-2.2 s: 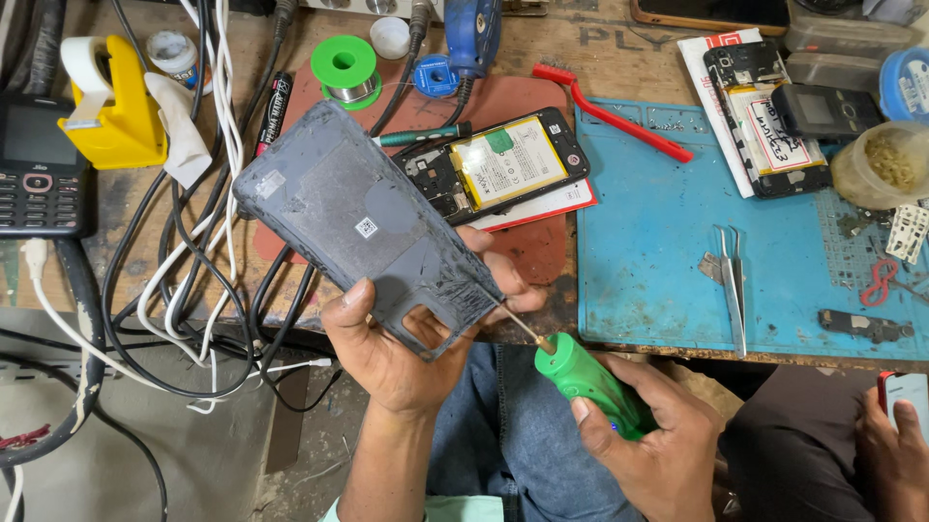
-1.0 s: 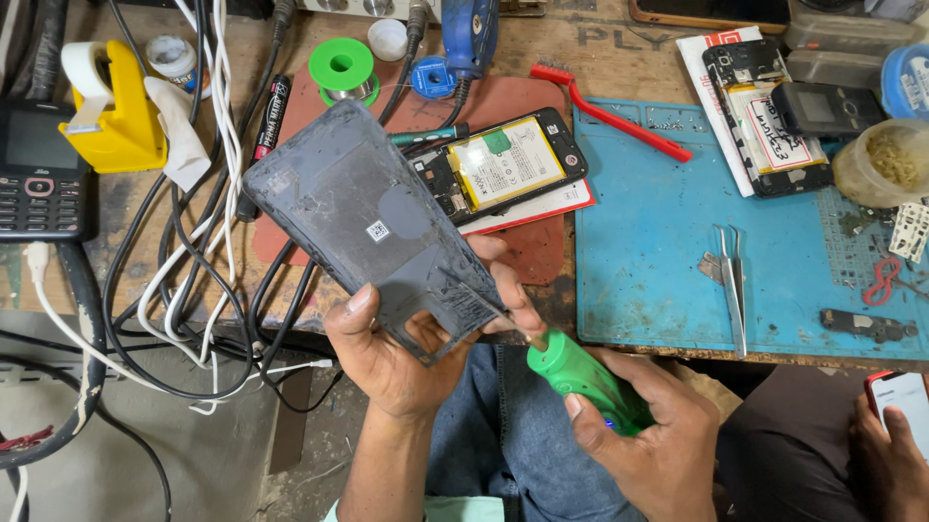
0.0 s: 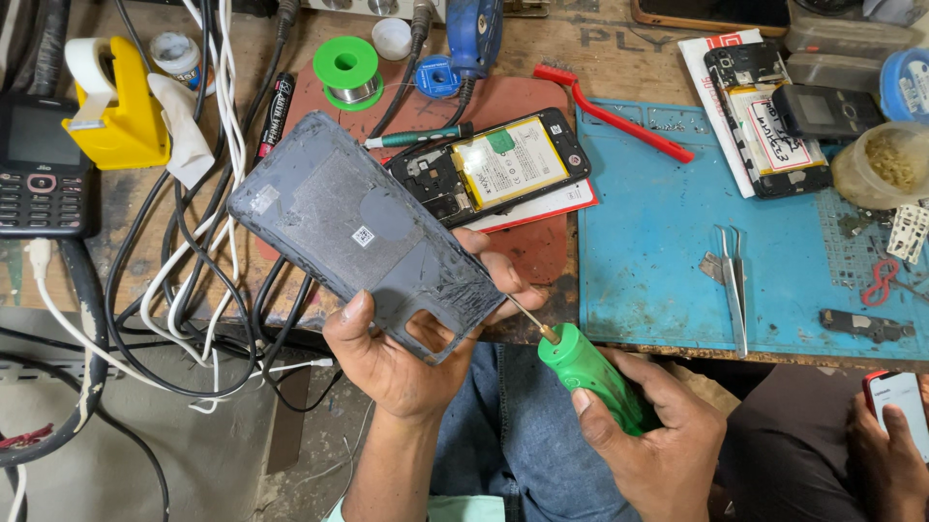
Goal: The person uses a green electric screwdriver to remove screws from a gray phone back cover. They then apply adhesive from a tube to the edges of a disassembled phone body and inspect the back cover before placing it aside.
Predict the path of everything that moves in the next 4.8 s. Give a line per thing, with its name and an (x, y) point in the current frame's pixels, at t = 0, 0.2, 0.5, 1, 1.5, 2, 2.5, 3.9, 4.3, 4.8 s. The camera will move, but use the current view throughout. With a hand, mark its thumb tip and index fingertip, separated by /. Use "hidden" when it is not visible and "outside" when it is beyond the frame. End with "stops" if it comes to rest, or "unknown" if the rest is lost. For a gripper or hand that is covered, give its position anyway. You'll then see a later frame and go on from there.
left hand: (353, 293)/(478, 240) (352, 294)/(476, 237) (349, 296)/(471, 238) (348, 296)/(470, 237) (348, 296)/(466, 236) (345, 297)/(455, 235) (353, 296)/(476, 252) (349, 306)/(464, 245) (344, 312)/(449, 241) (341, 306)/(456, 245)

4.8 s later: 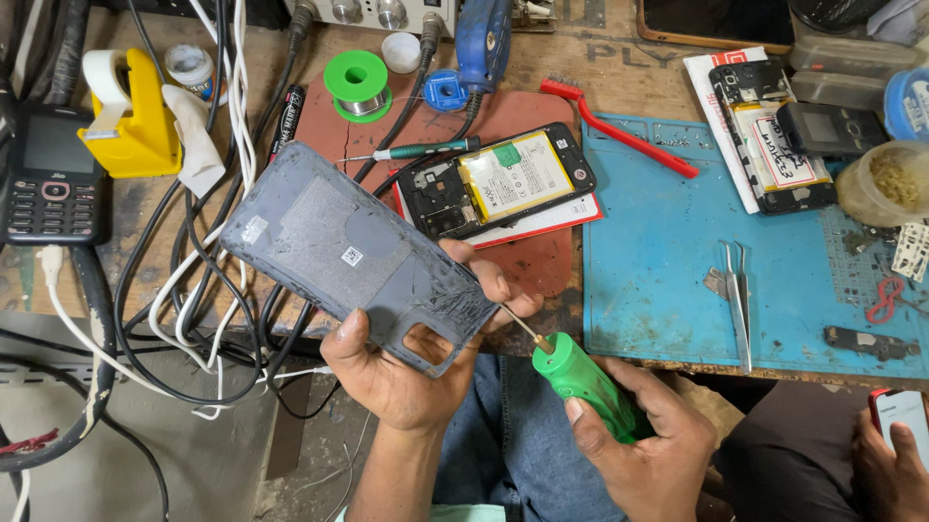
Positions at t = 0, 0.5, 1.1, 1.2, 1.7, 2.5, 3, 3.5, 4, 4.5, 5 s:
gray phone back cover: (356, 257) (353, 256) (348, 257) (351, 258) (380, 257) (387, 262) (470, 369) (470, 370) (494, 380) (377, 313) (360, 319)
green electric screwdriver: (582, 383) (588, 387) (590, 391) (591, 393) (588, 384) (637, 417) (683, 396) (681, 402) (703, 388) (648, 428) (626, 447)
left hand: (347, 315)/(461, 255) (344, 309)/(458, 238) (343, 311)/(453, 241) (344, 312)/(461, 247) (369, 320)/(493, 261) (374, 324)/(491, 275) (388, 372)/(537, 385) (377, 375)/(535, 390) (362, 352)/(557, 370) (304, 355)/(455, 283) (288, 370)/(435, 278)
right hand: (574, 402)/(607, 359) (579, 406)/(609, 365) (583, 409)/(613, 368) (582, 410)/(612, 368) (578, 404)/(609, 355) (629, 433)/(654, 383) (663, 412)/(694, 359) (665, 420)/(696, 365) (702, 402)/(721, 358) (646, 447)/(646, 395) (619, 465)/(626, 413)

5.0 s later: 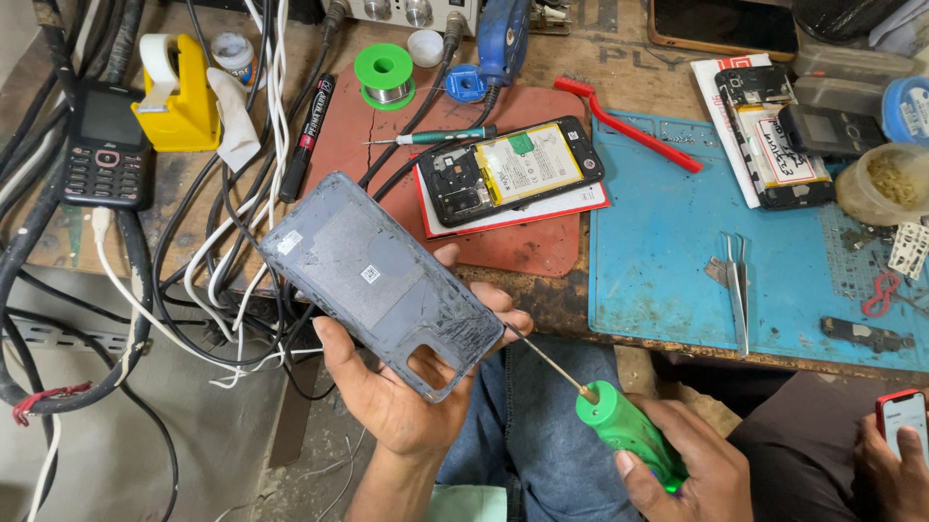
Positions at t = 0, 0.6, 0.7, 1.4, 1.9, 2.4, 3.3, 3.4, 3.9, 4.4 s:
gray phone back cover: (380, 284) (387, 270) (388, 269) (559, 398) (519, 316) (414, 272) stops
green electric screwdriver: (627, 432) (598, 448) (594, 450) (730, 391) (725, 343) (630, 453) (642, 445) stops
left hand: (311, 326)/(452, 252) (319, 314)/(462, 231) (319, 317)/(463, 230) (597, 438)/(566, 292) (472, 306)/(578, 294) (337, 295)/(462, 217) (343, 313)/(467, 224) (343, 314)/(468, 224) (342, 315)/(468, 230) (338, 315)/(463, 223)
right hand: (620, 447)/(629, 401) (584, 460)/(598, 424) (577, 463)/(591, 427) (665, 399)/(686, 374) (673, 361)/(683, 322) (631, 475)/(650, 430) (639, 464)/(661, 424) stops

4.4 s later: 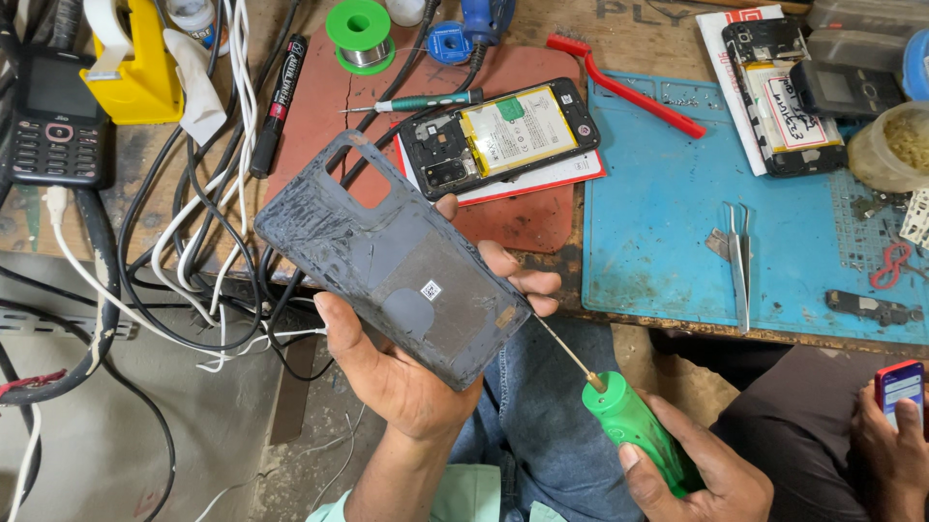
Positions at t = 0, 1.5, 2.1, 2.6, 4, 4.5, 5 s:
gray phone back cover: (392, 260) (406, 257) (405, 258) (405, 259) (406, 263) (425, 269) (385, 267)
green electric screwdriver: (634, 426) (618, 399) (618, 398) (617, 398) (618, 397) (618, 395) (622, 416)
left hand: (312, 301)/(448, 199) (324, 304)/(469, 205) (325, 307)/(468, 207) (325, 308)/(470, 216) (320, 315)/(467, 218) (340, 315)/(493, 225) (305, 309)/(447, 220)
right hand: (633, 445)/(657, 404) (616, 420)/(645, 376) (615, 419)/(644, 375) (616, 418)/(646, 374) (614, 417)/(644, 369) (614, 416)/(644, 367) (622, 438)/(641, 382)

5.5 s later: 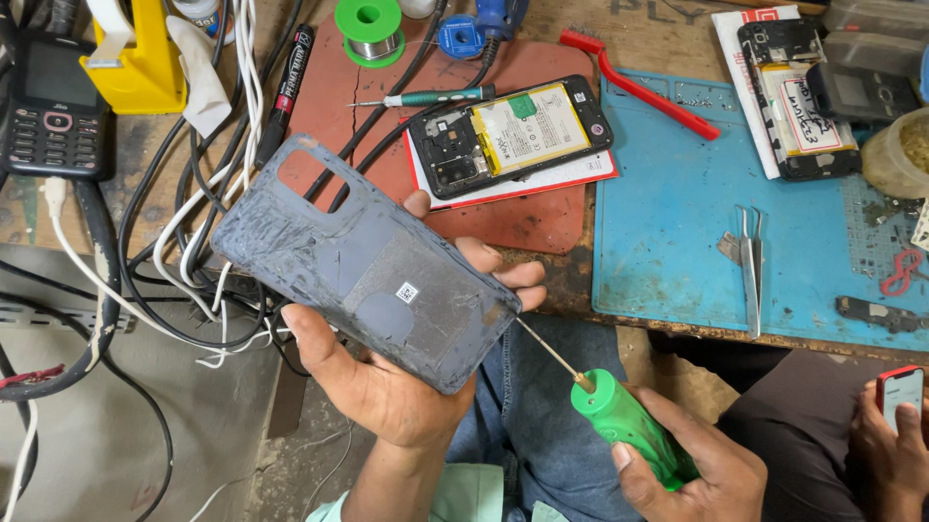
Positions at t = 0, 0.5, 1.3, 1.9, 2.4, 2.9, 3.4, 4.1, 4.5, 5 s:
gray phone back cover: (366, 264) (409, 264) (425, 271) (432, 275) (425, 280) (433, 268) (533, 308) (547, 308) (630, 211) (615, 231)
green electric screwdriver: (626, 422) (629, 408) (636, 400) (639, 400) (691, 420) (702, 417) (695, 335) (697, 346) (678, 407) (558, 438)
left hand: (284, 317)/(423, 205) (329, 312)/(494, 234) (350, 319)/(515, 250) (353, 322)/(515, 253) (343, 318)/(501, 258) (503, 301)/(512, 257) (542, 366)/(578, 320) (540, 343)/(560, 306) (631, 233)/(595, 145) (584, 289)/(625, 316)
right hand: (624, 447)/(646, 397) (629, 432)/(657, 379) (632, 422)/(660, 370) (634, 421)/(665, 369) (697, 446)/(689, 377) (668, 431)/(686, 378) (607, 349)/(644, 329) (823, 398)/(836, 374) (865, 421)/(880, 400) (883, 411)/(894, 393)

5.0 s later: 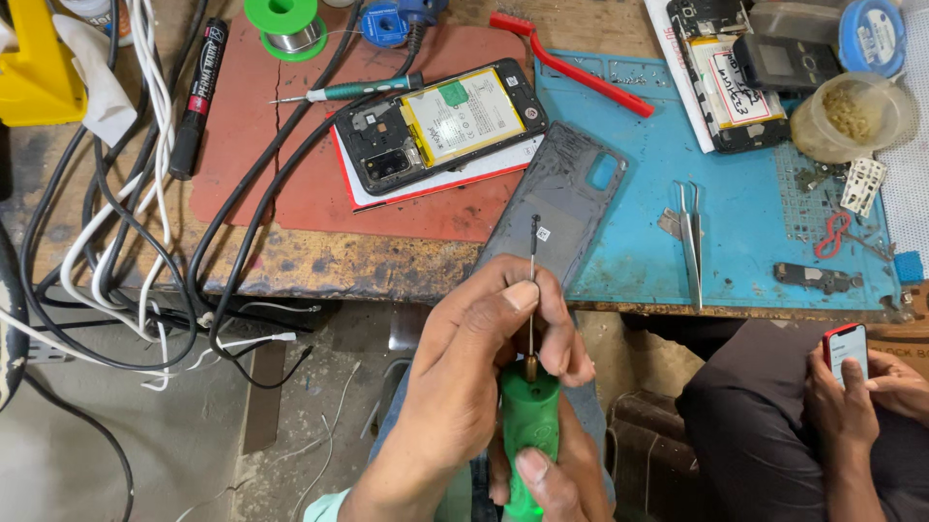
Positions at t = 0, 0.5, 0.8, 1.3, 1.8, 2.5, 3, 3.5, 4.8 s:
gray phone back cover: (556, 215) (556, 215) (556, 215) (556, 215) (556, 215) (556, 215) (556, 215) (605, 228) (544, 119)
green electric screwdriver: (530, 428) (505, 474) (499, 478) (486, 485) (505, 470) (780, 245) (797, 246) stops
open black phone body with yellow-edged battery: (441, 126) (441, 126) (441, 126) (441, 126) (441, 126) (441, 126) (441, 126) (439, 119) (486, 172)
flat red and white box: (462, 171) (462, 171) (462, 171) (462, 171) (462, 171) (462, 171) (462, 171) (462, 171) (512, 172)
left hand: (518, 289)/(561, 313) (469, 326)/(513, 352) (445, 335)/(497, 366) (387, 334)/(446, 352) (183, 355)/(265, 397) (361, 372)/(374, 349) (399, 345)/(363, 328) (439, 199)/(408, 74) (447, 255)/(447, 115)
right hand: (823, 372)/(831, 354) (818, 374)/(830, 363) (819, 375)/(832, 362) (813, 375)/(827, 363) (823, 357)/(838, 339) (753, 262)/(811, 234) (679, 302)/(718, 282) (636, 313)/(655, 278) (684, 216)/(683, 168)

